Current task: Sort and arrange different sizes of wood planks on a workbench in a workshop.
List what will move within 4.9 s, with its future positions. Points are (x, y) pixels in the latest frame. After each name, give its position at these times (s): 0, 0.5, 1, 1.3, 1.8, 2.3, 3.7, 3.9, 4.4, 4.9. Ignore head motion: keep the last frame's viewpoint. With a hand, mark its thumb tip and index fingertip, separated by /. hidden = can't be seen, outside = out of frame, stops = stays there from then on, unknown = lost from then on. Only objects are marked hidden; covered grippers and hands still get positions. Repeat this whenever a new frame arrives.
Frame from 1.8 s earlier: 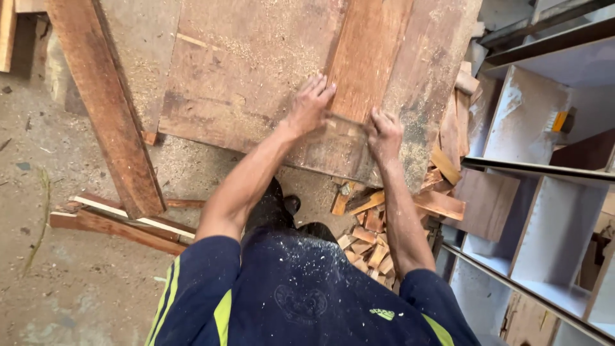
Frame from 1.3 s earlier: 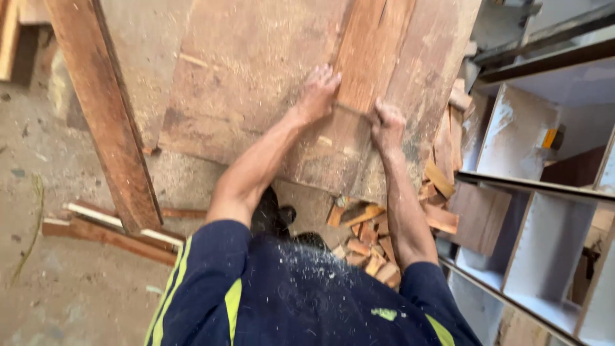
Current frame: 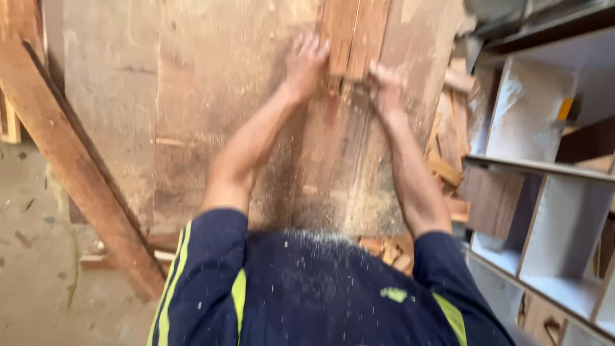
reddish wood plank, ripped to a strip: (340, 37) outside (264, 151) (272, 221) (212, 332) outside (100, 331) stops
reddish wood strip with pale edge: (370, 37) (434, 13) (430, 156) (371, 206) (222, 317) (178, 339) (100, 318) stops
narrow dark brown plank: (75, 173) (75, 173) (75, 173) (75, 173) (75, 173) (75, 173) (225, 231) (223, 228) (205, 287) (205, 287)
left hand: (318, 67)/(325, 39) (288, 38)/(272, 26) (278, 256)/(277, 231) (308, 335)/(290, 291) outside outside outside (140, 344)/(138, 340) (149, 308)/(155, 311) (155, 294)/(160, 294)
right hand: (376, 68)/(371, 78) (407, 93)/(439, 88) (401, 239)/(424, 230) (362, 295)/(377, 265) outside (311, 345)/(312, 329) (321, 255)/(323, 251) (321, 249)/(324, 244) (116, 306)/(108, 287) (106, 282)/(110, 256)

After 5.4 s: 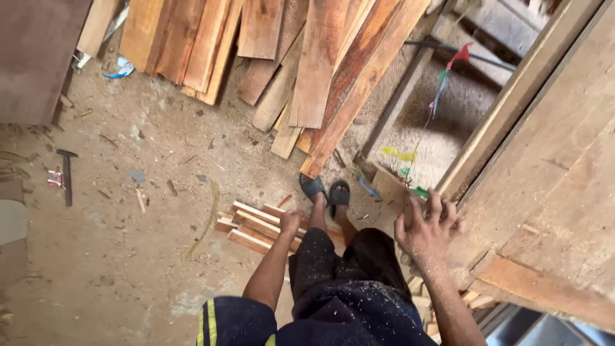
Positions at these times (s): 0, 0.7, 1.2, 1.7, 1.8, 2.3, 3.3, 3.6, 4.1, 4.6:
long wide orange plank: (209, 43) (209, 43) (209, 43) (209, 43) (209, 43) (209, 43) (184, 43) (165, 1) (294, 34) (509, 176)
left hand: (304, 209)/(305, 211) (312, 192)/(313, 190) (302, 186)/(303, 185) (307, 181)/(308, 185) (302, 186)/(304, 186) (265, 210)/(264, 207) (197, 92)/(202, 101) (192, 81)/(200, 89) (275, 132)/(277, 134) (409, 221)/(404, 215)
right hand: (402, 216)/(412, 197) (411, 212)/(417, 193) (407, 200)/(416, 193) (395, 187)/(400, 180) (391, 182)/(396, 174) (392, 184)/(397, 176) unknown

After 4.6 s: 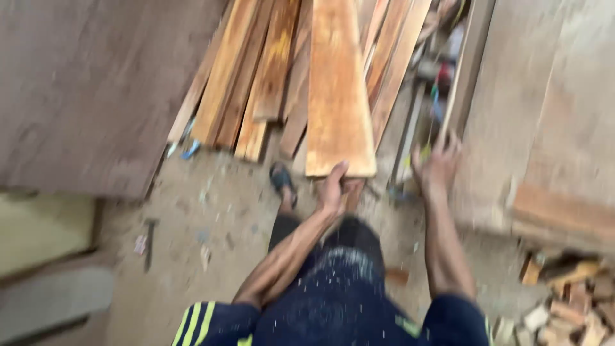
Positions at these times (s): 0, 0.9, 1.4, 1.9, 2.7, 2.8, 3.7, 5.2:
long wide orange plank: (338, 82) (371, 177) (347, 267) (407, 152) (449, 89) (453, 81) (571, 61) (599, 70)
left hand: (341, 164)/(341, 165) (321, 145)/(321, 146) (293, 179)/(308, 184) (323, 132)/(318, 123) (475, 94)/(473, 98) (508, 95)/(505, 94) (510, 61)/(507, 54) (553, 100)/(526, 56)
right hand: (415, 151)/(444, 132) (451, 338)/(451, 319) unknown

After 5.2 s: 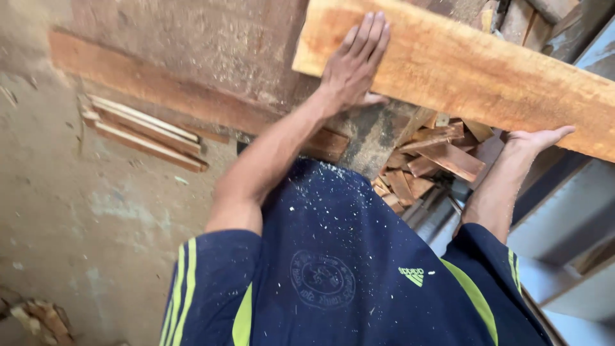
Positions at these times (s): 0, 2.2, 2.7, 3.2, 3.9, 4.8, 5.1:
narrow dark brown plank: (197, 98) (197, 98) (197, 98) (197, 98) (197, 98) (197, 98) (245, 95)
long wide orange plank: (471, 75) (496, 63) (487, 63) (503, 73) (447, 110) (322, 50) (322, 51)
right hand: (581, 127)/(560, 92) (601, 128)/(584, 99) (577, 133)/(559, 106) (558, 129)/(540, 100) (483, 136)/(464, 118) (308, 136)/(333, 115) (315, 154)/(328, 121)

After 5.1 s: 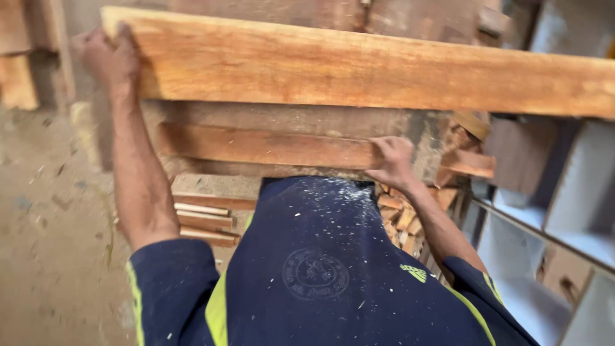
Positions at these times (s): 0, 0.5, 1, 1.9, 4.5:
narrow dark brown plank: (277, 147) (255, 101) (254, 36) (240, 39) (244, 18)
long wide orange plank: (370, 69) (347, 65) (347, 65) (347, 65) (406, 72)
left hand: (123, 30)/(109, 30) (62, 50)/(81, 67) (91, 2)/(85, 14) (86, 19)/(77, 20) (281, 91)/(302, 24)
right hand: (365, 174)/(371, 140) (363, 136)/(373, 100) (353, 72)/(391, 38) (361, 72)/(380, 19) unknown

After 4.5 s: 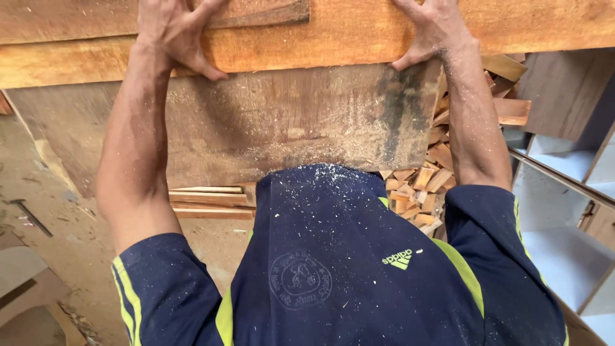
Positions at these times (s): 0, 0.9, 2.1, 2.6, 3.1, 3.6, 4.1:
narrow dark brown plank: (130, 19) outside (29, 53) (263, 172) (263, 172) (228, 165) (167, 102)
long wide orange plank: (351, 34) outside outside (452, 30) (437, 113) (266, 130) (266, 130)
short wide orange board: hidden hidden (116, 76) (279, 160) stops
left hand: (218, 83)/outside (219, 74)/outside (155, 65)/outside (308, 113)/(265, 75) (241, 106)/(239, 110) (41, 141)/(57, 153) (39, 98)/(32, 102)

